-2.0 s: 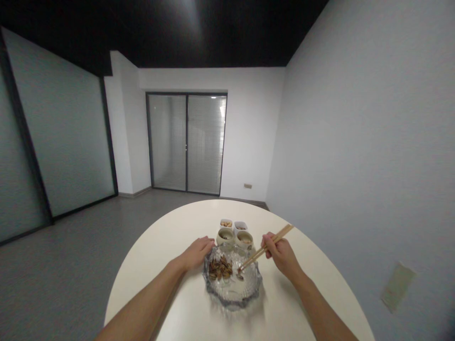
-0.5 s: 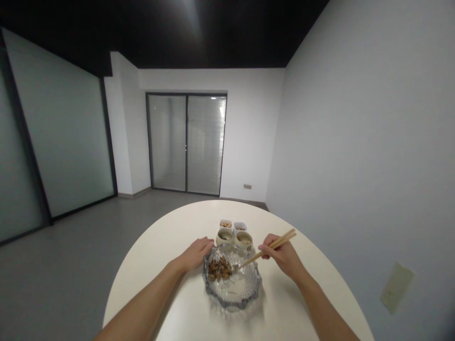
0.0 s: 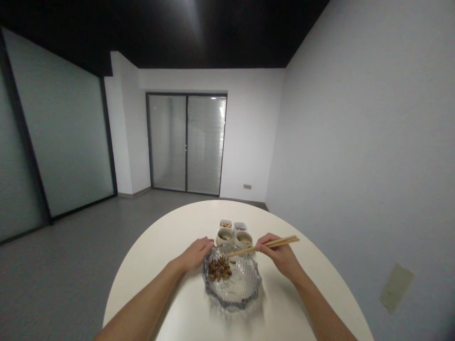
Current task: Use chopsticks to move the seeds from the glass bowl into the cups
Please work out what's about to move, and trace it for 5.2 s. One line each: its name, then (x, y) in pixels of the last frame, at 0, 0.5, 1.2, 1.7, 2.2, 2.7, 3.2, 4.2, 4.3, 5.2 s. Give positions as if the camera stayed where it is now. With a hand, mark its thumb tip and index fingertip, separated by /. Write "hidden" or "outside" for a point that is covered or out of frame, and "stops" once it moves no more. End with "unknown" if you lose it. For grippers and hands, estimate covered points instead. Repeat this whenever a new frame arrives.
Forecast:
pair of wooden chopsticks: (262, 247) (253, 254) (257, 249) (258, 250) (253, 252) (254, 251) (273, 236) (271, 238) (265, 240) (256, 247)
right hand: (254, 244)/(258, 248) (244, 253)/(247, 256) (248, 247)/(249, 249) (247, 248)/(248, 251) (246, 247)/(248, 250) (247, 246)/(247, 248) (263, 229)/(261, 230) (262, 231)/(261, 233) (258, 234)/(258, 237) (248, 242)/(248, 244)

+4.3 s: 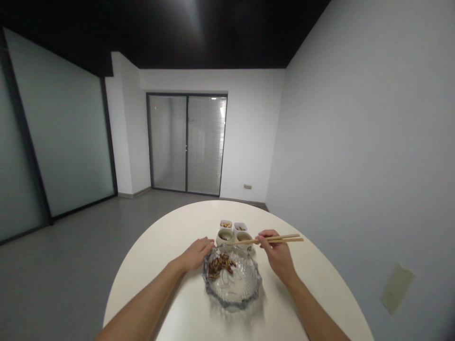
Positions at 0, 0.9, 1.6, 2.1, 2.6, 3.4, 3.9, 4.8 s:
pair of wooden chopsticks: (265, 241) (256, 247) (275, 237) (271, 235) (267, 241) (255, 250) (256, 248) (259, 247)
right hand: (258, 234)/(258, 237) (248, 242)/(247, 244) (266, 230)/(264, 230) (264, 230)/(261, 231) (260, 234)/(259, 237) (245, 247)/(246, 250) (250, 242)/(250, 246) (251, 242)/(250, 245)

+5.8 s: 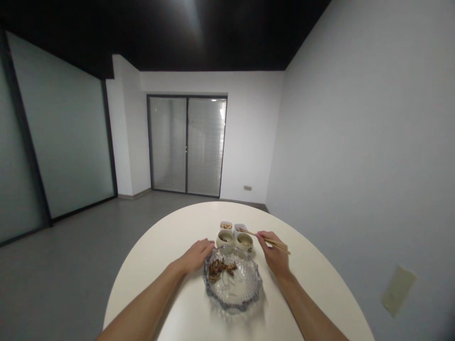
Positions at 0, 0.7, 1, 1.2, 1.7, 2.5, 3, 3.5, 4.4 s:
pair of wooden chopsticks: (267, 241) (257, 249) (254, 250) (253, 251) (260, 246) (271, 236) (275, 238) (263, 245) (262, 247)
right hand: (257, 235)/(255, 236) (249, 243)/(250, 248) (247, 244)/(247, 249) (244, 245)/(245, 249) (253, 240)/(253, 244) (264, 230)/(263, 230) (266, 230)/(265, 232) (257, 238)/(257, 244) (253, 240)/(253, 246)

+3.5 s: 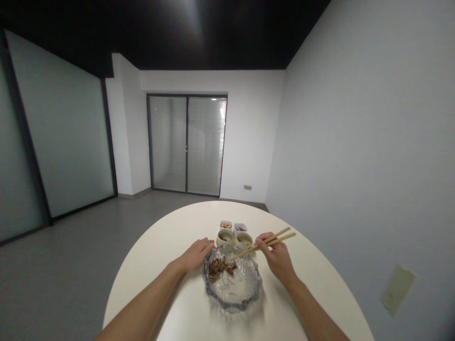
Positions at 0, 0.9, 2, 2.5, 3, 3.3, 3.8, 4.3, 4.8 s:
pair of wooden chopsticks: (263, 244) (261, 247) (275, 233) (276, 234) (264, 243) (260, 247) (259, 249) (258, 248) (270, 238)
right hand: (256, 237)/(256, 243) (253, 240)/(253, 246) (268, 226)/(267, 228) (268, 227)/(267, 230) (256, 235)/(256, 241) (252, 241)/(253, 247) (251, 241)/(252, 246) (249, 242)/(250, 247) (263, 231)/(262, 236)

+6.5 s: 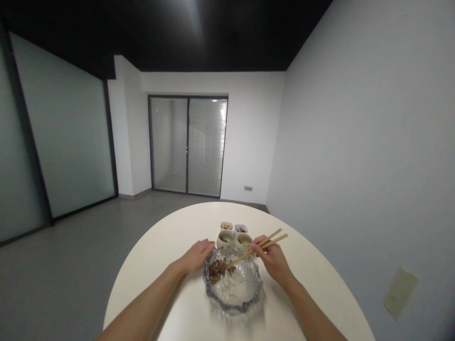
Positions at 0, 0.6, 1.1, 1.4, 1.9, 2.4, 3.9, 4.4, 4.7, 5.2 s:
right hand: (250, 242)/(251, 248) (248, 243)/(248, 246) (250, 245)/(253, 258) (253, 242)/(256, 257) (254, 240)/(256, 254) (251, 242)/(255, 258) (252, 242)/(258, 258) stops

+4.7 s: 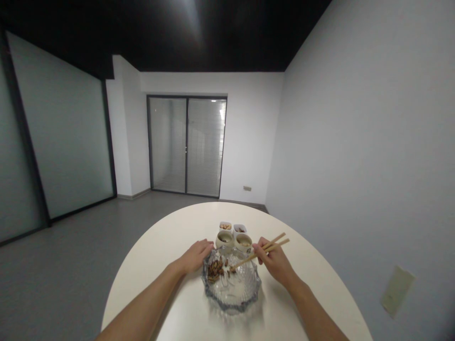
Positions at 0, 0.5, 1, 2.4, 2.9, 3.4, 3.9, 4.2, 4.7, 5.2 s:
pair of wooden chopsticks: (261, 252) (260, 250) (272, 244) (259, 248) (256, 249) (254, 251) (269, 245) (277, 239) (269, 239) (272, 242)
right hand: (252, 243)/(259, 259) (253, 240)/(260, 257) (268, 232)/(266, 247) (256, 236)/(257, 251) (250, 239)/(253, 254) (248, 241)/(250, 254) (265, 235)/(262, 248) (273, 231)/(269, 243) (262, 230)/(262, 243) (268, 233)/(262, 241)

